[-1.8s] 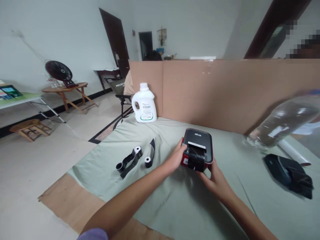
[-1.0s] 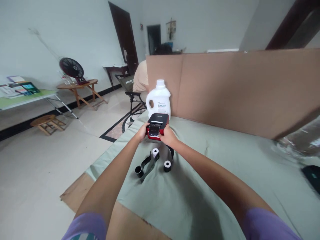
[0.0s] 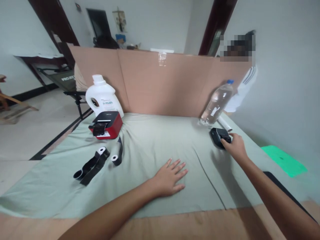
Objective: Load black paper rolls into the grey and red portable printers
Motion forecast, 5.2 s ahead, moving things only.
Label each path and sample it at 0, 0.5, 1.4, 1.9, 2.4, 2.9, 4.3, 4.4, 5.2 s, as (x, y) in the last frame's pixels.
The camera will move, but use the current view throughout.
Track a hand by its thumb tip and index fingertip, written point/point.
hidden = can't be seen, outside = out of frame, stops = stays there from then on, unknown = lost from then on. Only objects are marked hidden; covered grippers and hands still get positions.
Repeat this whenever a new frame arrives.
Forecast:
dark grey portable printer: (219, 138) (202, 140) (169, 143) stops
left hand: (186, 189)/(188, 172) (186, 192)/(187, 174) (175, 177)/(177, 174) (160, 145)/(163, 137) stops

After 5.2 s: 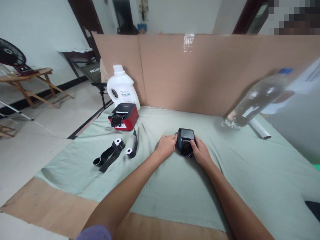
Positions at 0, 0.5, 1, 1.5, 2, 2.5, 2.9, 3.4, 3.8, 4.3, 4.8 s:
black paper roll with white core: (186, 147) (187, 146) (186, 147) (186, 146) (186, 147) (186, 145) (187, 145) (186, 144) (185, 143) (186, 135) (188, 137)
left hand: (174, 142)/(177, 135) (173, 138)/(175, 129) (172, 144)/(179, 134) (173, 144)/(178, 136) (173, 144)/(178, 136) (174, 143)/(179, 136) (174, 137)/(176, 132) (174, 140)/(178, 129) (176, 136)/(179, 126) (184, 130)/(187, 129) (188, 135)/(192, 133)
right hand: (191, 140)/(189, 133) (192, 139)/(191, 133) (191, 139)/(192, 133) (190, 139)/(190, 133) (189, 139)/(189, 134) (190, 139)/(189, 134) (190, 139)/(190, 134) (177, 149)/(195, 130) (177, 147)/(196, 130) (178, 146)/(196, 131) (201, 139)/(202, 133)

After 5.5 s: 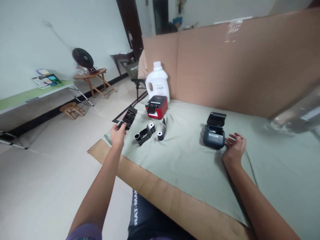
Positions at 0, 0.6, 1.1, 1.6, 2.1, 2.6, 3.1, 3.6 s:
black paper roll with white core: (122, 124) (133, 130) stops
black paper roll with white core: (151, 127) (151, 127) (151, 127) (152, 127) (156, 119) (213, 129) stops
left hand: (127, 123)/(123, 126) (136, 134)/(135, 133) (130, 126)/(130, 122) (153, 128)/(153, 126) (157, 121)/(156, 113) (214, 132)/(209, 121) (214, 149)/(216, 142) (214, 149)/(219, 149)
right hand: (237, 136)/(235, 135) (233, 136)/(234, 135) (234, 136)/(233, 135) (233, 135)/(233, 134) (231, 130)/(233, 127) (214, 129)/(213, 129) (217, 128)/(214, 126) (219, 122)/(226, 115)

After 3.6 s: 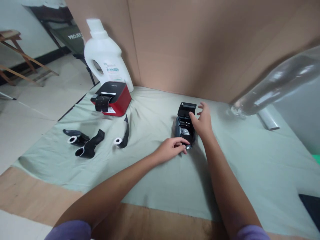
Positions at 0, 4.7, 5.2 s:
black paper roll with white core: (185, 125) (187, 138) (188, 135)
right hand: (190, 113)/(196, 104) (186, 126)/(186, 117) (186, 126)/(185, 117)

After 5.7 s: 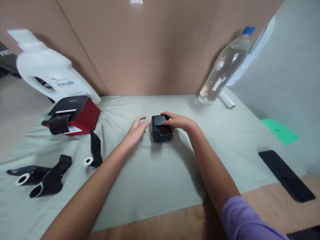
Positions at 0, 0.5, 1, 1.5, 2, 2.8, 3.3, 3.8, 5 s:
red and black portable printer: (74, 116) (74, 116) (74, 116) (74, 116) (74, 116) (74, 116) (74, 116) (74, 116) (72, 85)
dark grey portable printer: (162, 129) (162, 128) (161, 127) (161, 128) (158, 129) (222, 117) (220, 115) (218, 115) (224, 116)
black paper roll with white core: (165, 131) (165, 132) (165, 136) (165, 136) hidden hidden hidden hidden (233, 118)
left hand: (150, 120)/(148, 118) (156, 126)/(155, 118) (156, 124)/(154, 118) (157, 125)/(155, 119) (148, 116)/(149, 118) (146, 118)/(147, 119) (82, 98)/(83, 100) (14, 111)/(16, 111) (38, 87)/(42, 82)
right hand: (162, 124)/(159, 115) (167, 124)/(162, 113) (167, 123)/(162, 115) (166, 124)/(161, 114) (151, 131)/(155, 115) (216, 115)/(221, 106) (213, 108)/(221, 106) (206, 105)/(213, 99) (66, 105)/(77, 71)

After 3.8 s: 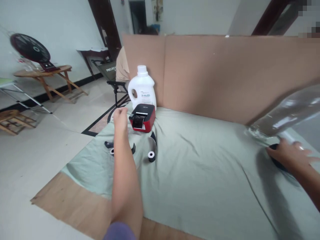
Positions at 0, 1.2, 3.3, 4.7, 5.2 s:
red and black portable printer: (143, 118) (159, 101) (215, 153) stops
dark grey portable printer: (279, 157) (289, 161) stops
left hand: (126, 109)/(126, 110) (147, 100)/(148, 97) (212, 164)/(201, 145) (214, 163)/(203, 144) (208, 155)/(202, 141)
right hand: (263, 141)/(272, 136) (161, 114)/(172, 94) (219, 172)/(237, 151) (222, 171)/(234, 142) (217, 171)/(233, 144)

